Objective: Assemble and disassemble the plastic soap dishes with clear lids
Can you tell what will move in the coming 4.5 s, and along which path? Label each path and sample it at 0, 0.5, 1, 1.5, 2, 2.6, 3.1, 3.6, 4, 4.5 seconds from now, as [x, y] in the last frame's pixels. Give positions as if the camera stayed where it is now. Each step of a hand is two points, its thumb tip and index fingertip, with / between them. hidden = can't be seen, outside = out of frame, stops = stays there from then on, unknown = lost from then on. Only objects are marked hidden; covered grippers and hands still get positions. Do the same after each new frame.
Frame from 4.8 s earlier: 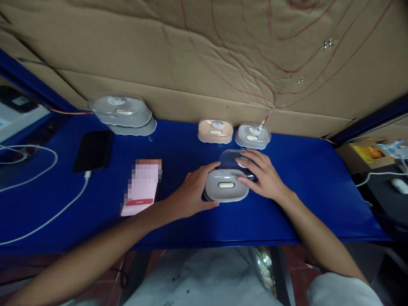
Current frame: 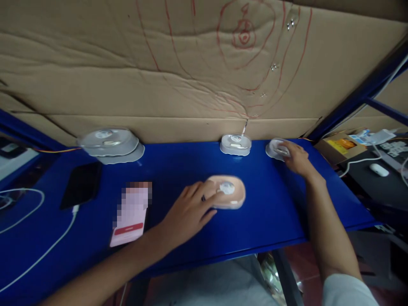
gray slotted soap dish insert: [279, 150] [256, 151] stops
clear soap dish lid: [279, 147] [257, 147] stops
cream soap dish base: [279, 153] [255, 152] stops
peach slotted soap dish insert: [226, 193] [206, 191] [215, 198] [213, 196] [221, 185] [222, 186] [218, 183] [212, 196] [211, 196] [207, 193]
clear soap dish lid: [226, 188] [203, 186] [219, 172] [218, 166] [218, 166] [218, 166] [218, 166] [218, 166] [221, 165] [204, 189]
cream soap dish base: [226, 196] [206, 193] [215, 199] [213, 198] [214, 209] [200, 224] [205, 207] [209, 201] [210, 197] [207, 194]
left hand: [210, 204]/[220, 191] [207, 205]/[206, 176] [209, 218]/[207, 178] [210, 214]/[207, 178] [199, 220]/[206, 182] [197, 241]/[204, 194] [201, 231]/[208, 194] [210, 216]/[209, 181] [208, 214]/[201, 175] [210, 209]/[205, 175]
right hand: [282, 158]/[275, 146] [223, 204]/[212, 190] [229, 184]/[226, 168] [219, 213]/[209, 204] [227, 196]/[223, 191] [214, 253]/[200, 217] [225, 197]/[217, 185] [219, 209]/[206, 196] [235, 176]/[228, 161] [218, 207]/[209, 188]

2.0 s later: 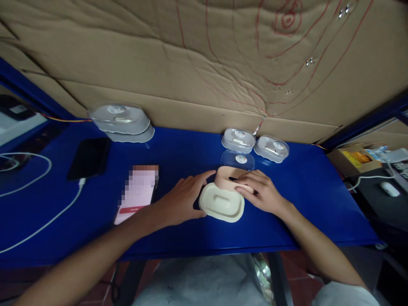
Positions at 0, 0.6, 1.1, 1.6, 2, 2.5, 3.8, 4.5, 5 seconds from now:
peach slotted soap dish insert: [232, 179] [232, 181] [230, 177] [221, 189] [219, 189] [216, 185] [253, 142] stops
clear soap dish lid: [238, 160] [238, 160] [238, 160] [238, 160] [237, 159] [217, 181] [254, 138] stops
cream soap dish base: [222, 202] [208, 216] [214, 199] [219, 194] [218, 190] [216, 187] [253, 144] stops
gray slotted soap dish insert: [238, 141] [238, 141] [238, 141] [238, 141] [238, 141] [238, 141] [225, 186] [221, 191] [231, 181]
clear soap dish lid: [239, 136] [239, 136] [239, 136] [239, 136] [239, 136] [239, 136] [225, 182] [234, 163] [244, 160]
cream soap dish base: [238, 143] [238, 143] [238, 143] [238, 143] [238, 143] [238, 143] [224, 188] [220, 192] [227, 203]
left hand: [204, 211]/[215, 174] [202, 231]/[213, 186] [205, 221]/[216, 186] [215, 208]/[219, 174] [213, 206]/[211, 166] [216, 201]/[215, 167] [217, 201]/[222, 167] [217, 211]/[219, 171] [213, 213]/[215, 169]
right hand: [236, 191]/[233, 186] [217, 246]/[206, 208] [234, 192]/[227, 179] [227, 203]/[215, 189] [245, 173]/[240, 156] [224, 201]/[219, 180] [237, 187]/[231, 165] [237, 190]/[230, 173] [243, 186]/[238, 185]

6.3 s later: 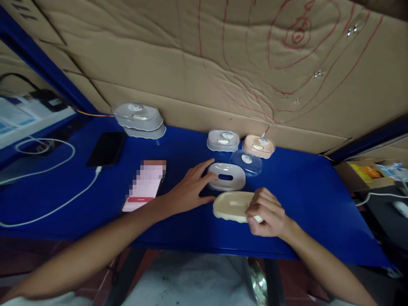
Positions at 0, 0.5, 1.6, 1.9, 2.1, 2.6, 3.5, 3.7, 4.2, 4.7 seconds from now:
gray slotted soap dish insert: [226, 177] [233, 176] [217, 196] [220, 191] [221, 187] [223, 188] [222, 190] [221, 189] [223, 188] [257, 175]
clear soap dish lid: [246, 162] [246, 162] [246, 162] [244, 161] [223, 174] [221, 184] [223, 184] [222, 185] [223, 184] [257, 171]
cream soap dish base: [236, 207] [221, 201] [217, 198] [220, 193] [221, 189] [223, 190] [222, 191] [221, 191] [223, 190] [257, 177]
left hand: [212, 195]/[217, 182] [217, 195]/[216, 189] [210, 217]/[224, 187] [213, 211]/[221, 176] [218, 206]/[214, 164] [216, 206]/[218, 165] [216, 206]/[219, 166] [217, 208]/[220, 166] [217, 206]/[220, 166] [216, 188]/[221, 168]
right hand: [247, 217]/[247, 219] [237, 213]/[237, 206] [230, 210]/[221, 191] [246, 179]/[247, 160] [237, 200]/[233, 176] [235, 205]/[225, 186] [230, 214]/[224, 186] [231, 211]/[224, 187] [233, 206]/[227, 185] [268, 189]/[263, 171]

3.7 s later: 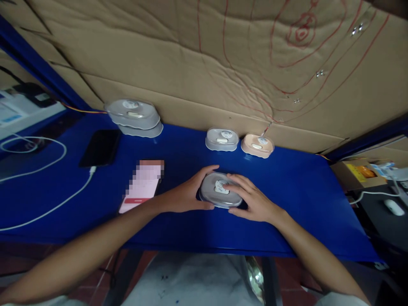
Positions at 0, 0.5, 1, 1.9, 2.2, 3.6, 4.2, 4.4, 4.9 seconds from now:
gray slotted soap dish insert: [222, 141] [222, 141] [222, 141] [225, 169] [221, 181] [223, 185] [221, 179] [224, 185] [223, 181]
clear soap dish lid: [222, 136] [222, 136] [222, 136] [226, 165] [222, 176] [223, 181] [224, 170] [227, 176] [241, 164]
cream soap dish base: [222, 143] [222, 143] [222, 143] [224, 172] [221, 182] [223, 186] [221, 181] [224, 187] [223, 183]
gray slotted soap dish insert: [221, 190] [222, 189] [255, 175] [276, 154] stops
clear soap dish lid: [221, 187] [223, 185] [256, 172] [278, 150] stops
cream soap dish base: [221, 192] [222, 191] [255, 177] [276, 155] stops
left hand: [216, 209]/[218, 166] [216, 207]/[218, 167] [215, 189]/[220, 169] [216, 184]/[224, 167] [215, 193]/[221, 166] [215, 200]/[218, 166] [214, 193]/[213, 161] stops
right hand: [230, 211]/[223, 188] [232, 206]/[226, 186] [266, 189]/[262, 171] [258, 170]/[258, 153] [224, 197]/[217, 178] [231, 200]/[224, 182] [242, 182]/[236, 171] [240, 187]/[235, 167] [243, 176]/[244, 162]

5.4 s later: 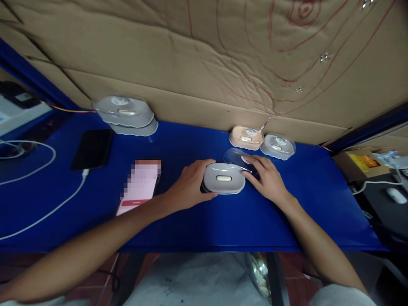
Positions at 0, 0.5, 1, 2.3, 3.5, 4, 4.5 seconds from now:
gray slotted soap dish insert: [224, 178] [225, 178] [224, 179] [224, 174] [231, 165] [238, 172] [251, 176]
clear soap dish lid: [240, 160] [241, 159] [237, 160] [230, 163] [241, 157] [247, 157] [268, 160]
cream soap dish base: [224, 180] [225, 180] [224, 181] [234, 194] [221, 188] [201, 164] [210, 183]
left hand: [215, 193]/[216, 163] [216, 192]/[219, 164] [215, 193]/[219, 164] [218, 192]/[218, 169] [212, 200]/[210, 198] [197, 178]/[197, 170] [207, 198]/[212, 191]
right hand: [244, 174]/[244, 159] [245, 173]/[243, 157] [244, 179]/[240, 161] [239, 181]/[237, 160] [242, 180]/[241, 172] [245, 187]/[248, 180] [264, 172]/[261, 163]

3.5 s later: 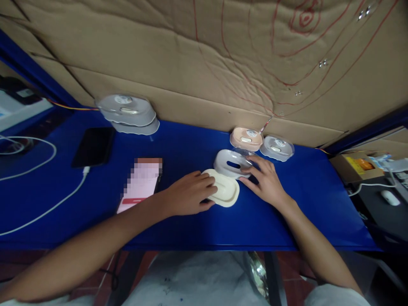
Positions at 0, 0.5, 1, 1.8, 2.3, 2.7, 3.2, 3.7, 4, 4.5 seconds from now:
gray slotted soap dish insert: [233, 164] [239, 171] [252, 175] [252, 175] [252, 172] [230, 186] [218, 167] [230, 187] stops
clear soap dish lid: [241, 157] [247, 158] [267, 161] [282, 175] [286, 177] [286, 177] [276, 169] [230, 184] [232, 185] [233, 187]
cream soap dish base: [221, 188] [201, 164] [210, 183] [216, 202] [221, 182] [226, 188] [218, 170] [231, 190] stops
left hand: [212, 200]/[210, 197] [198, 178]/[198, 170] [207, 198]/[212, 191] [205, 217]/[227, 184] [221, 200]/[217, 158] [225, 202]/[220, 162] [209, 171]/[206, 154] [222, 190]/[225, 166] [223, 190]/[227, 166] [221, 183]/[227, 166]
right hand: [241, 180]/[241, 173] [245, 187]/[248, 180] [263, 173]/[261, 164] [271, 179]/[274, 160] [246, 186]/[248, 160] [220, 208]/[223, 178] [265, 171]/[276, 158] [230, 213]/[233, 174] [228, 214]/[234, 180] [230, 215]/[228, 193]

